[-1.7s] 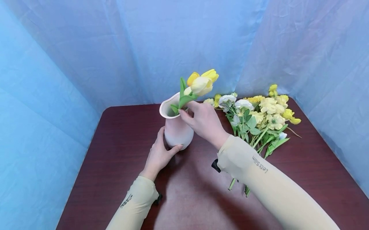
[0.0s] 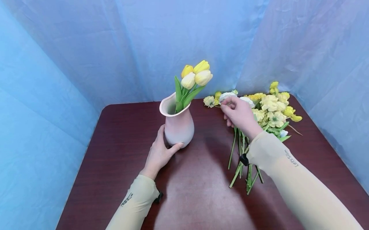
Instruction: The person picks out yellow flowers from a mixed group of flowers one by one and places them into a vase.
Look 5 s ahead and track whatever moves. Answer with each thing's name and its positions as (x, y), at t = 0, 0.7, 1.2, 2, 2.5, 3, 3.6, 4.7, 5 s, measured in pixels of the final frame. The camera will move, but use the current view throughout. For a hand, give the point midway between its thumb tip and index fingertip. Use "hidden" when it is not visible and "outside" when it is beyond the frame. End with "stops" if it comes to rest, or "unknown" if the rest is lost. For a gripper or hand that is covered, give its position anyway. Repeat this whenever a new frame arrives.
white rose sprig: (246, 102) (246, 102) (246, 102) (243, 121) (228, 117) (213, 125) (213, 127) stops

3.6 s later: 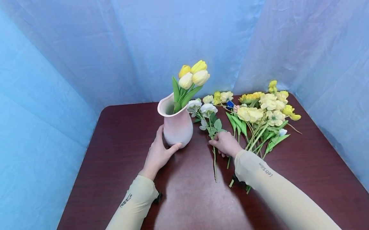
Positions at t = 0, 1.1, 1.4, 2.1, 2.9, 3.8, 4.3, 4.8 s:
pale yellow multi-bloom flower spray: (266, 118) (266, 118) (266, 118) (267, 118) (267, 116) (277, 99) (303, 80) (296, 68)
right hand: (213, 144) (245, 129) (249, 133) (256, 137) (252, 136) (256, 123) (265, 113) (268, 101)

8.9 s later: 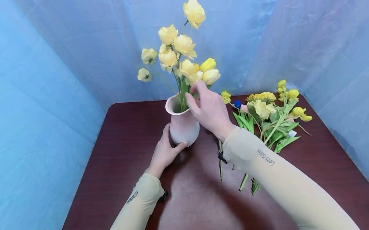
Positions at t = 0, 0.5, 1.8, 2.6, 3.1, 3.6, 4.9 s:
bright yellow flowers on long leafy stem: (281, 118) (281, 118) (282, 117) (280, 123) (280, 121) (288, 110) (293, 72)
right hand: (189, 96) (213, 118) (269, 130) (274, 132) (275, 123) (279, 112) (273, 75)

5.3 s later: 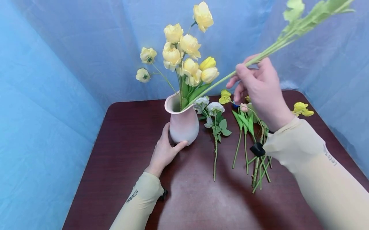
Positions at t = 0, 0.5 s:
bright yellow flowers on long leafy stem: (268, 52) (244, 54)
right hand: (241, 66) (213, 80)

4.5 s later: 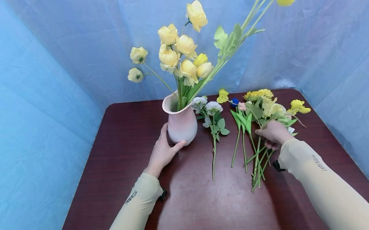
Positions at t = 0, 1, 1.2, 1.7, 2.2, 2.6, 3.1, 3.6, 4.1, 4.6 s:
large ruffled pale yellow flower: (270, 114) (281, 98) (285, 93) (283, 87) (271, 76) (264, 73) (232, 72) (212, 81) (204, 84) (201, 88)
right hand: (260, 137) (272, 112) (271, 108) (261, 102) (241, 95) (231, 91) (208, 92) (195, 99) (190, 103) (198, 107)

